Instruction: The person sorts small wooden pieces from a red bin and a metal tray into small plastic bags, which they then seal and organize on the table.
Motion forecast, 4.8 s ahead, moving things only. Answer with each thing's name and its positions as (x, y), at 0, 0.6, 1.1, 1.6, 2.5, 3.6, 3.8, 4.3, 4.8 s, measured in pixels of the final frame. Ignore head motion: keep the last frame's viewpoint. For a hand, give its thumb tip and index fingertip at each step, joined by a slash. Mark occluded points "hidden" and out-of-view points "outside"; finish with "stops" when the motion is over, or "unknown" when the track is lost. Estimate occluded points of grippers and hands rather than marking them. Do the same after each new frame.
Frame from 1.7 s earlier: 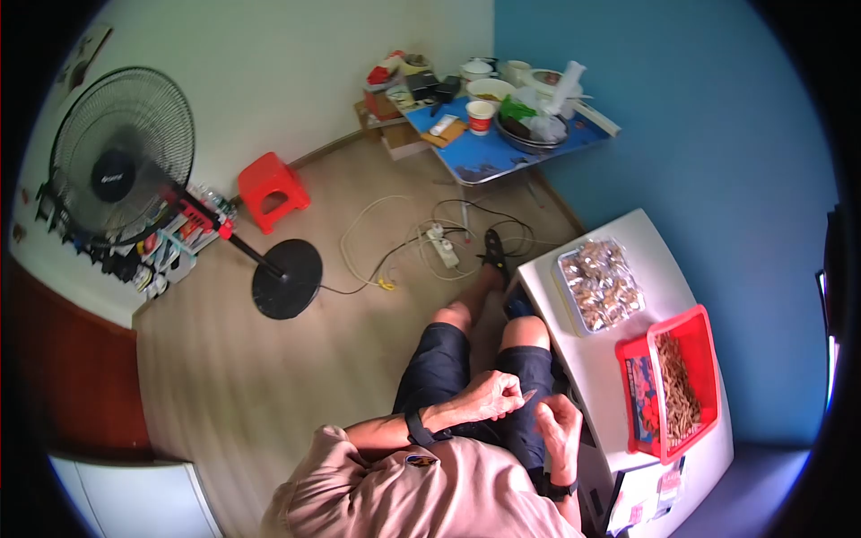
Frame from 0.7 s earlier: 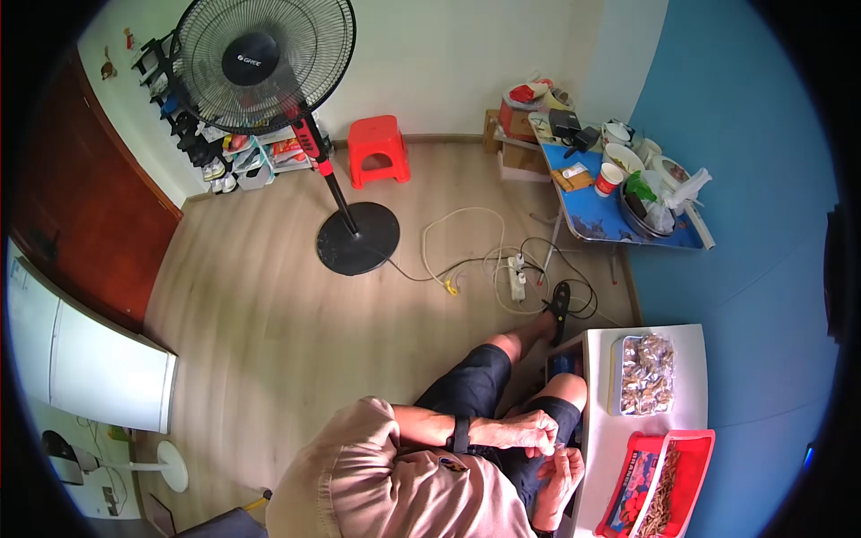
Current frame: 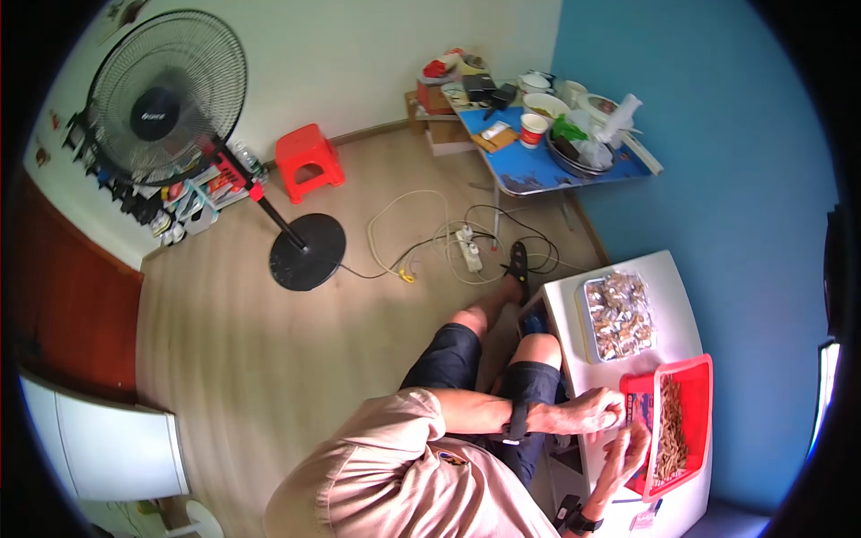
small clear plastic bag: (622, 422) (694, 424) (695, 401) (681, 362) (651, 360) (650, 397) (608, 413) (562, 403) (556, 406)
left hand: (615, 418)/(614, 421) (689, 414)/(696, 411) (686, 401)/(697, 373) (673, 385)/(689, 358) (648, 378)/(656, 361) (639, 411)/(649, 392) (591, 423)/(596, 419) (548, 408)/(545, 414) (546, 405)/(545, 414)
right hand: (627, 429)/(632, 423) (712, 429)/(703, 432) (695, 411)/(690, 410) (687, 408)/(686, 409) (690, 406)/(689, 407) (666, 409)/(661, 408) (623, 408)/(620, 403) (580, 394)/(575, 392) (573, 395)/(569, 391)

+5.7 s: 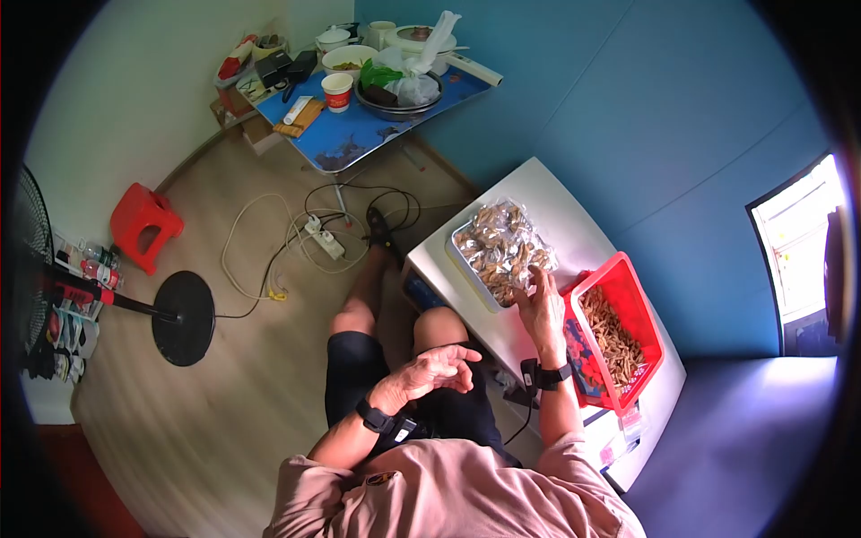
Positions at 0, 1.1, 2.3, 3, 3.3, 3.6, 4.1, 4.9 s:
small clear plastic bag: (447, 366) (500, 323) hidden hidden hidden hidden hidden hidden
small clear plastic bag: (529, 278) (536, 318) (497, 382) (495, 375) (503, 380) (540, 369) (619, 332) (598, 294)
left hand: (458, 368)/(477, 359) (522, 328)/(523, 321) (505, 390)/(490, 392) (481, 384)/(475, 381) (496, 390)/(495, 388) (539, 378)/(532, 375) (613, 336)/(612, 331) (602, 292)/(608, 303)
right hand: (521, 291)/(531, 268) (551, 325)/(542, 323) (488, 394)/(492, 394) (493, 392)/(490, 396) (504, 394)/(503, 394) (557, 372)/(559, 356) (642, 334)/(635, 343) (624, 298)/(626, 303)

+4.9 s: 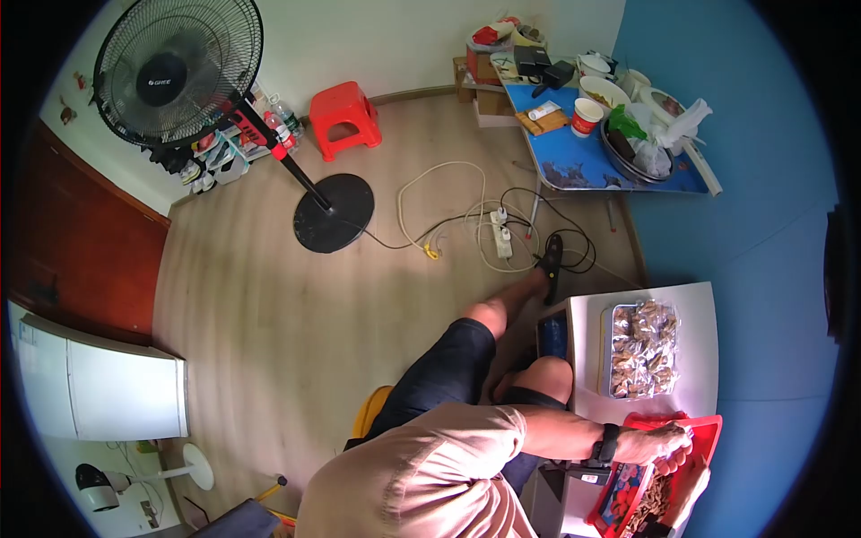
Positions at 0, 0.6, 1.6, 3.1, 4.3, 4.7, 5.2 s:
small clear plastic bag: (681, 438) (660, 436) (638, 428) (553, 418) hidden hidden hidden
small clear plastic bag: hidden hidden hidden hidden (655, 358) (652, 360) (660, 375)
left hand: (687, 439)/(683, 451) (669, 430)/(665, 440) (648, 423)/(644, 431) (572, 418)/(554, 425) (538, 386)/(553, 382) (539, 381)/(551, 378) (556, 373)/(563, 373)
right hand: (692, 458)/(691, 464) (690, 452)/(686, 454) (677, 454)/(674, 455) (577, 406)/(579, 402) (648, 362)/(672, 344) (652, 365)/(658, 360) (665, 377)/(667, 373)

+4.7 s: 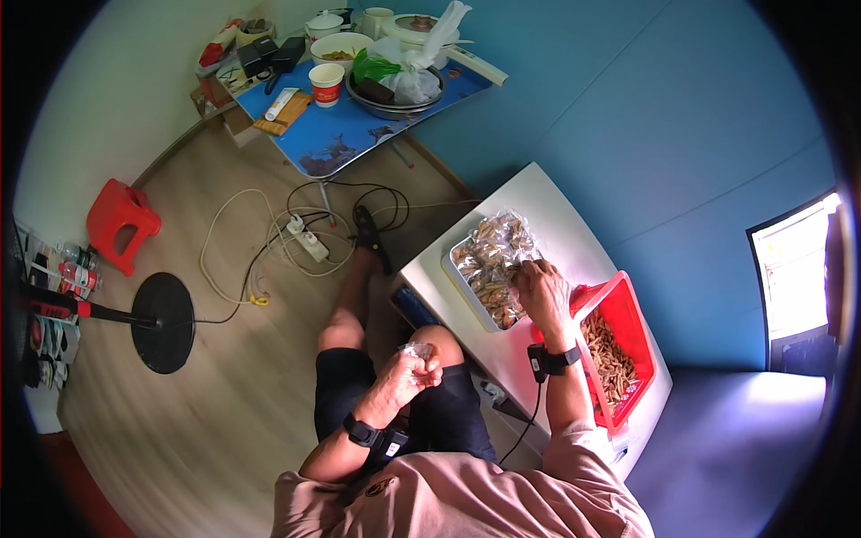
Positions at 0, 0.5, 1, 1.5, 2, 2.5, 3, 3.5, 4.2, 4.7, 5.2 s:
small clear plastic bag: (418, 352) (412, 345) (418, 395) (424, 429) (441, 440) (453, 447) (462, 445) (473, 443) (610, 333) hidden hidden
small clear plastic bag: (519, 274) (537, 288) (457, 405) (452, 432) (462, 447) (470, 449) (481, 448) (499, 444) (633, 358) (633, 317) (618, 316)
left hand: (426, 369)/(435, 357) (435, 354)/(442, 348) (447, 403)/(445, 408) (458, 436)/(448, 436) (470, 448)/(460, 450) (470, 455)/(464, 455) (470, 446)/(467, 446) (496, 452)/(491, 448) (627, 340)/(625, 343) (634, 308)/(626, 315) (621, 316)/(623, 327)
right hand: (523, 279)/(526, 270) (544, 286)/(543, 281) (468, 390)/(459, 392) (473, 426)/(473, 414) (461, 459)/(456, 447) (477, 451)/(472, 449) (484, 465)/(486, 460) (514, 434)/(502, 424) (651, 356)/(645, 359) (649, 310)/(650, 318) (632, 303)/(629, 309)

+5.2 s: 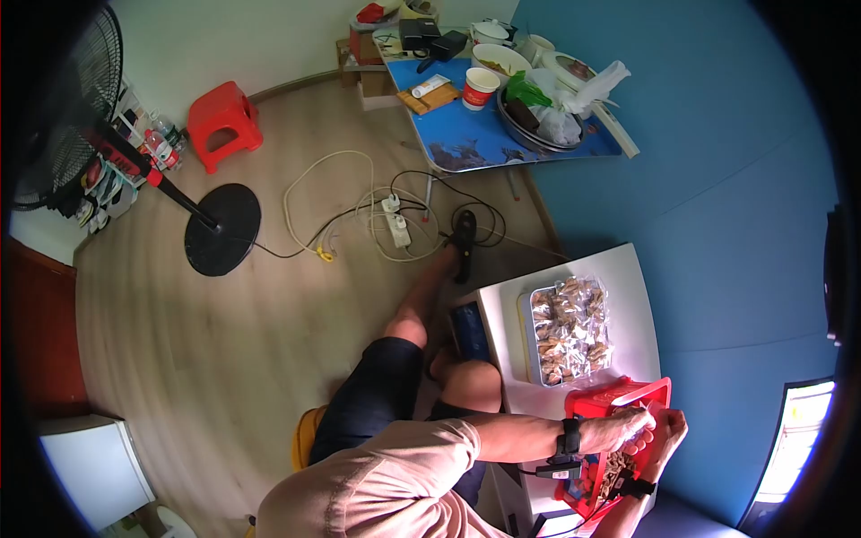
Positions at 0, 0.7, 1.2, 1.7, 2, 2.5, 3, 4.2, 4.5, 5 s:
small clear plastic bag: hidden (521, 456) (463, 473) (482, 429) (483, 403) (484, 390) (487, 382) (478, 445) (477, 450) (494, 439)
small clear plastic bag: (648, 418) (539, 455) hidden hidden hidden hidden hidden hidden hidden hidden
small clear plastic bag: hidden hidden hidden hidden (591, 336) (580, 335) (599, 355) (499, 450) (499, 458) (516, 459)
left hand: (654, 418)/(651, 429) (554, 412)/(553, 452) (491, 474)/(498, 474) (475, 449)/(513, 441) (481, 423)/(506, 418) (491, 406)/(505, 409) (502, 396)/(510, 394) (500, 464)/(491, 463) (497, 470)/(488, 471) (514, 453)/(505, 455)
right hand: (664, 412)/(658, 416) (555, 467)/(561, 457) (492, 455)/(498, 449) (555, 400)/(561, 388) (577, 346)/(600, 324) (574, 337)/(585, 329) (610, 356)/(600, 348) (500, 461)/(493, 457) (504, 464)/(492, 469) (515, 468)/(513, 469)

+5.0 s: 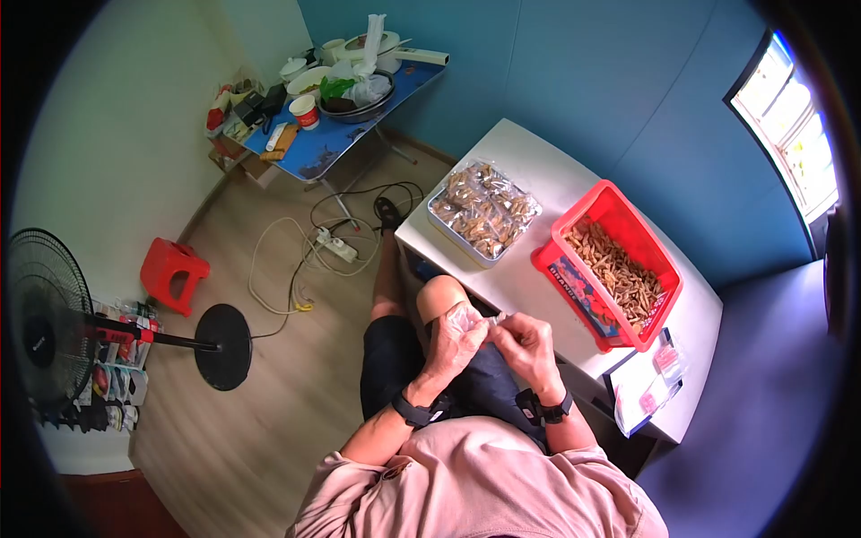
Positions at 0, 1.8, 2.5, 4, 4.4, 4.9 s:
small clear plastic bag: (460, 320) hidden (497, 281) (447, 330) (445, 313) (443, 312)
small clear plastic bag: (492, 324) (618, 222) (598, 234) hidden hidden hidden
left hand: (487, 320)/(483, 328) (601, 224)/(609, 224) (504, 245)/(529, 269) (449, 354)/(477, 331) (453, 322)/(472, 322) (454, 320)/(470, 323)
right hand: (497, 331)/(499, 334) (627, 212)/(631, 218) (611, 217)/(610, 222) (496, 267)/(498, 248) (485, 249)/(496, 220) (480, 232)/(491, 212)

